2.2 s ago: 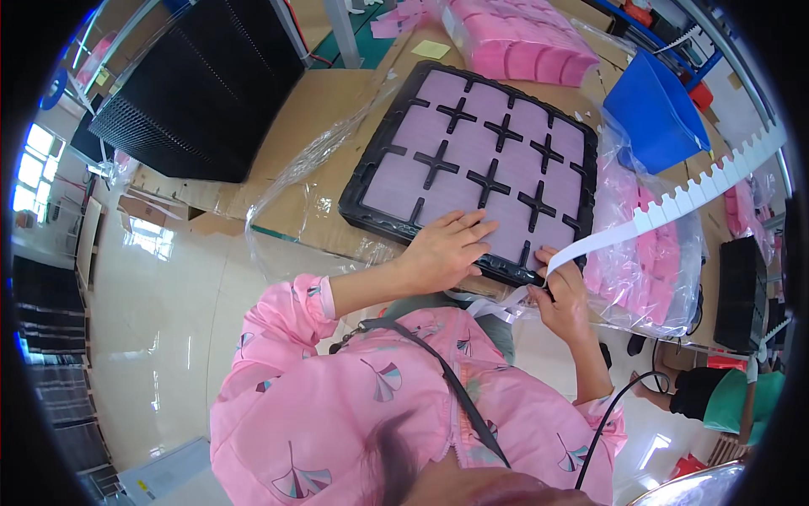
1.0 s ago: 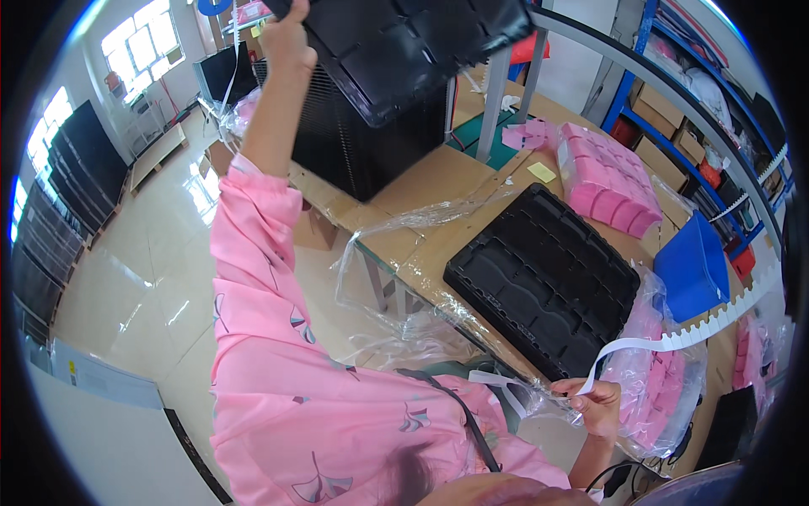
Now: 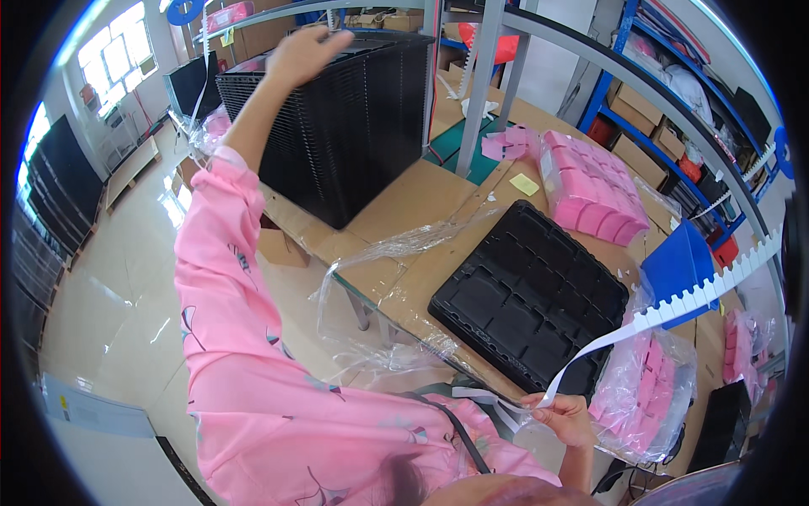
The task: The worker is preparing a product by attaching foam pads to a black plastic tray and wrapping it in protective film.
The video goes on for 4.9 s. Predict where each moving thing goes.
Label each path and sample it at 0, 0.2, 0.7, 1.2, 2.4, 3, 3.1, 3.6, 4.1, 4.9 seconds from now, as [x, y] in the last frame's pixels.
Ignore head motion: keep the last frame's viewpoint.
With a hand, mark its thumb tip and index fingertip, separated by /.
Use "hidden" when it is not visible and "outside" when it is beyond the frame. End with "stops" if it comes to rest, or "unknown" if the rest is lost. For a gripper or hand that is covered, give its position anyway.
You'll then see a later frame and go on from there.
long white strip of adhesive tabs: [642, 323] [648, 343] [650, 355] [638, 344] [581, 348] [607, 387] [606, 387] [582, 353] [575, 341] [608, 335]
small white adhesive tab: hidden hidden hidden hidden hidden [591, 406] [588, 405] [596, 373] [572, 387] [573, 383]
left hand: [338, 37]/[320, 35] [344, 57]/[333, 57] [339, 58]/[330, 59] [460, 103]/[456, 84] [598, 351]/[589, 347] [608, 398]/[593, 392] [608, 396]/[592, 391] [606, 349]/[594, 349] [601, 334]/[588, 336] [600, 336]/[597, 334]
right hand: [533, 414]/[530, 406] [531, 414]/[529, 406] [531, 412]/[529, 404] [527, 383]/[521, 379] [523, 413]/[533, 406] [586, 403]/[600, 402] [586, 402]/[598, 403] [597, 378]/[599, 374] [580, 384]/[580, 384] [591, 364]/[602, 355]

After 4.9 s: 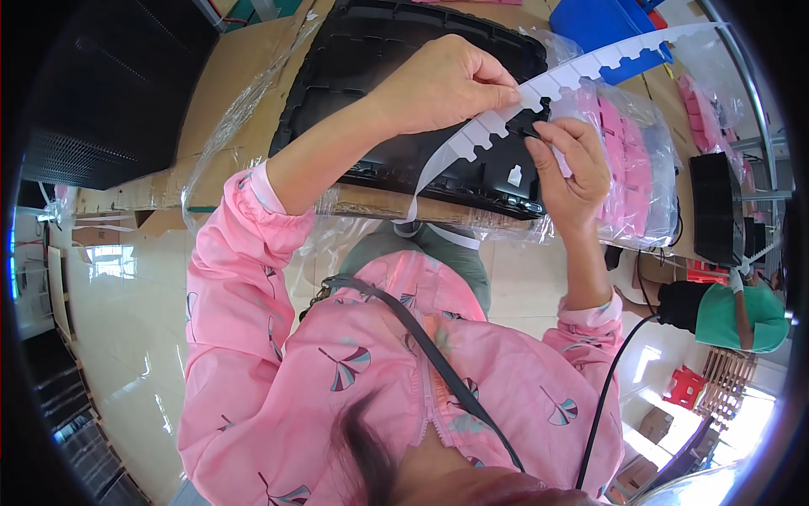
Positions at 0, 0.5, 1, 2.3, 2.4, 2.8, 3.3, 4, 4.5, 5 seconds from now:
long white strip of adhesive tabs: [528, 95] [520, 76] [505, 71] [580, 141] [578, 141] [563, 135] [530, 72] [565, 99] [558, 102] [565, 135]
small white adhesive tab: hidden [493, 105] [489, 96] [336, 138] [334, 140] [306, 146] [273, 154] stops
small white adhesive tab: hidden hidden hidden hidden hidden hidden hidden [535, 121] [535, 120] [420, 119]
left hand: [514, 100]/[511, 99] [506, 85]/[498, 87] [496, 76]/[489, 79] [527, 157]/[528, 156] [522, 156]/[526, 160] [517, 144]/[521, 147] [513, 75]/[517, 71] [554, 103]/[548, 103] [543, 109]/[537, 109] [556, 116]/[553, 114]
right hand: [524, 144]/[534, 127] [491, 115]/[505, 104] [487, 107]/[496, 102] [335, 134]/[339, 125] [333, 135]/[336, 125] [272, 125]/[276, 115] [527, 81]/[529, 72] [536, 122]/[551, 117] [528, 135]/[534, 131] [518, 112]/[519, 103]

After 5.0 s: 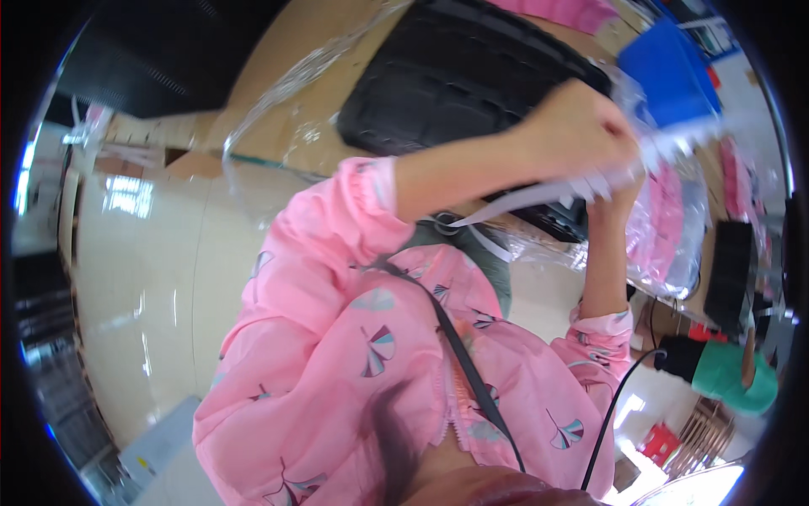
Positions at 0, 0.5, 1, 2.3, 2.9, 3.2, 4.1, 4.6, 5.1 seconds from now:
long white strip of adhesive tabs: [626, 171] [676, 242] [665, 233] [665, 253] [624, 175] [621, 161] [608, 111] [623, 126] [622, 108]
small white adhesive tab: [494, 122] [403, 112] [399, 113] [398, 108] hidden hidden hidden hidden hidden
small white adhesive tab: hidden hidden hidden hidden hidden hidden [648, 132] [467, 4] [443, 2]
left hand: [622, 151]/[618, 148] [621, 247]/[621, 245] [612, 238]/[611, 235] [622, 251]/[619, 244] [607, 174]/[605, 167] [607, 161]/[604, 156] [596, 114]/[592, 112] [591, 137]/[586, 138] [587, 116]/[584, 120]
right hand: [585, 139]/[587, 130] [403, 105]/[408, 93] [398, 110]/[403, 96] [399, 106]/[424, 98] [600, 169]/[605, 156] [584, 192]/[606, 182] [632, 143]/[635, 140] [472, 10]/[472, 11] [449, 10]/[451, 9]

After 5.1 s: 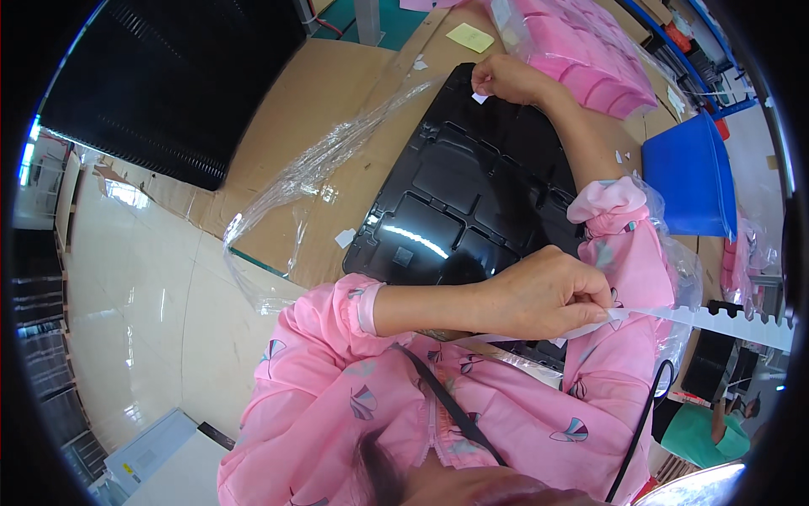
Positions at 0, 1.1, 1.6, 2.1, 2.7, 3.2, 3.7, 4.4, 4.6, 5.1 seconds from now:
long white strip of adhesive tabs: [638, 314] [615, 228] [610, 230] [612, 232] [605, 219] [604, 224] [597, 274] [618, 337] [631, 322] [620, 354]
small white adhesive tab: hidden [592, 297] [588, 307] hidden hidden hidden [616, 200] stops
left hand: [602, 318]/[598, 314] [622, 246]/[617, 234] [619, 250]/[615, 236] [611, 258]/[609, 249] [602, 237]/[599, 231] [598, 242]/[596, 235] [588, 300]/[588, 288] [519, 391]/[524, 383] [512, 388]/[518, 381] [506, 388]/[511, 381]
right hand: [481, 92]/[483, 90] [580, 295]/[604, 287] [579, 304]/[592, 308] [636, 204]/[633, 201] [615, 185]/[606, 184] [608, 189]/[605, 182] [602, 226]/[604, 210] [570, 320]/[571, 317] [571, 319]/[571, 318] [569, 325]/[570, 324]

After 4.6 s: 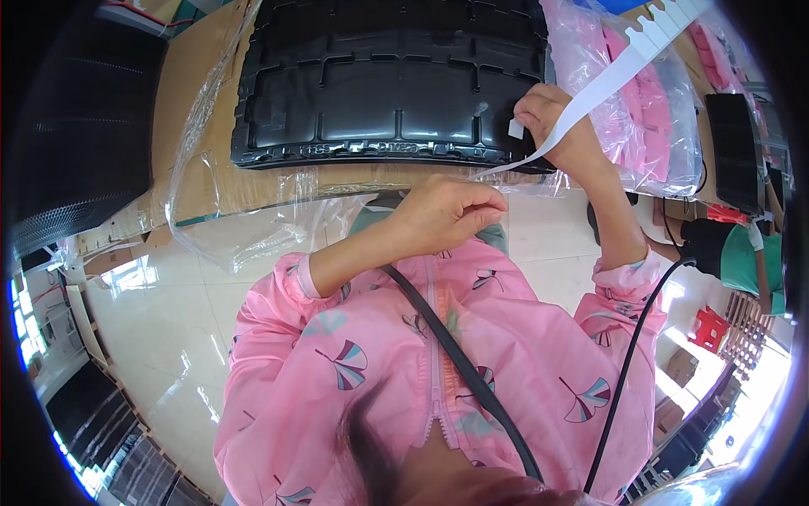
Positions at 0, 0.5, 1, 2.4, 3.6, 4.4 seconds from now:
long white strip of adhesive tabs: [600, 89] [607, 129] [599, 136] [613, 132] [623, 146] [637, 78]
small white adhesive tab: [516, 129] [512, 128] [515, 128] [512, 127] hidden [481, 95]
left hand: [491, 218]/[497, 209] [482, 220]/[487, 211] [475, 224]/[480, 215] [517, 191]/[509, 148] [476, 203]/[482, 183] [261, 108]/[261, 99]
right hand: [526, 115]/[526, 114] [527, 121]/[526, 119] [530, 118]/[529, 116] [527, 123]/[529, 119] [530, 155]/[530, 150] [504, 100]/[508, 99]

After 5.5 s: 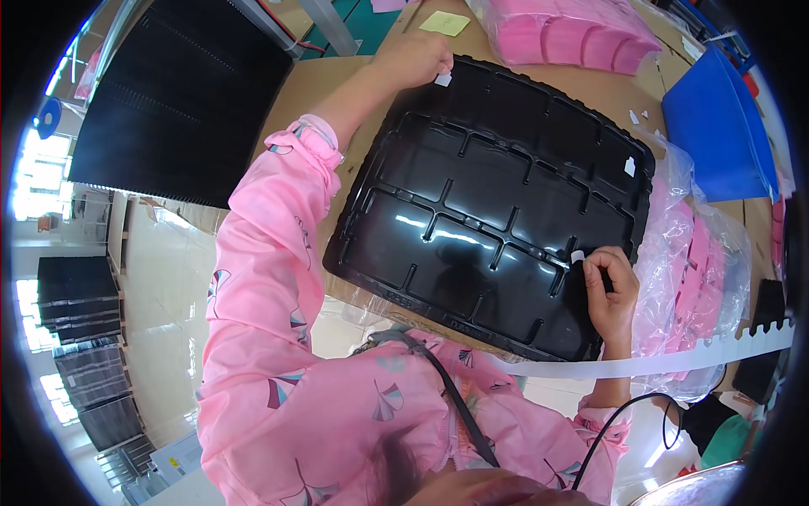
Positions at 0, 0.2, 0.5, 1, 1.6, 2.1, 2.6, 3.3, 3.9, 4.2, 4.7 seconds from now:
small white adhesive tab: [578, 256] [577, 255] [576, 257] [573, 257] [573, 258] [572, 258] [573, 235] [571, 195] hidden hidden hidden
small white adhesive tab: [442, 78] [444, 79] [446, 79] [445, 80] [444, 78] [445, 80] [444, 82] [567, 195] hidden hidden hidden
left hand: [442, 67]/[444, 66] [441, 66]/[441, 67] [443, 67]/[440, 69] [440, 72]/[433, 75] [440, 75]/[442, 70] [438, 71]/[433, 71] [437, 76]/[428, 76] [560, 188]/[558, 189] [564, 188]/[568, 193] [561, 198]/[565, 204] [563, 203]/[564, 209]

